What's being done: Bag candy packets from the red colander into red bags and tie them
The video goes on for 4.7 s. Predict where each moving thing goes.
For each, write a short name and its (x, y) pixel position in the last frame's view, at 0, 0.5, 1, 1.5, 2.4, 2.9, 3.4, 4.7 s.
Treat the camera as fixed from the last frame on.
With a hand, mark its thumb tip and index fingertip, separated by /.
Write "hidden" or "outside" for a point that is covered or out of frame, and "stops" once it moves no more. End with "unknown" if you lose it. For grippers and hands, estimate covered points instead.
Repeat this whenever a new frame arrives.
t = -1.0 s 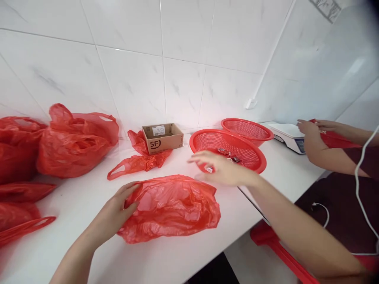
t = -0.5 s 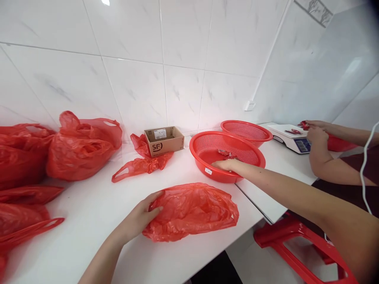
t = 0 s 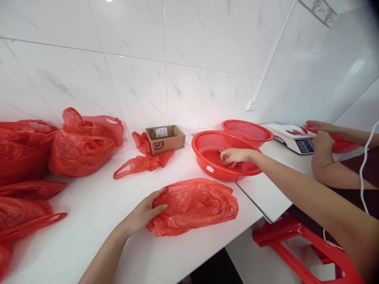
open red plastic bag: (192, 207) (195, 207) (198, 214) (197, 213) (197, 213) (197, 211) (197, 212) (193, 211)
red candy packet with round white label: hidden (192, 188) (186, 213) stops
red and white patterned candy packet: hidden hidden hidden hidden (202, 185) (196, 209) stops
shiny dark red candy packet: (232, 161) (232, 161) (232, 161) (232, 161) (232, 161) (232, 161) hidden (189, 184)
left hand: (168, 203)/(166, 188) (169, 202)/(168, 183) (169, 224)/(171, 191) (169, 226)/(171, 192) (172, 216)/(170, 186) (171, 220)/(170, 187) (171, 225)/(170, 187) (172, 224)/(163, 180)

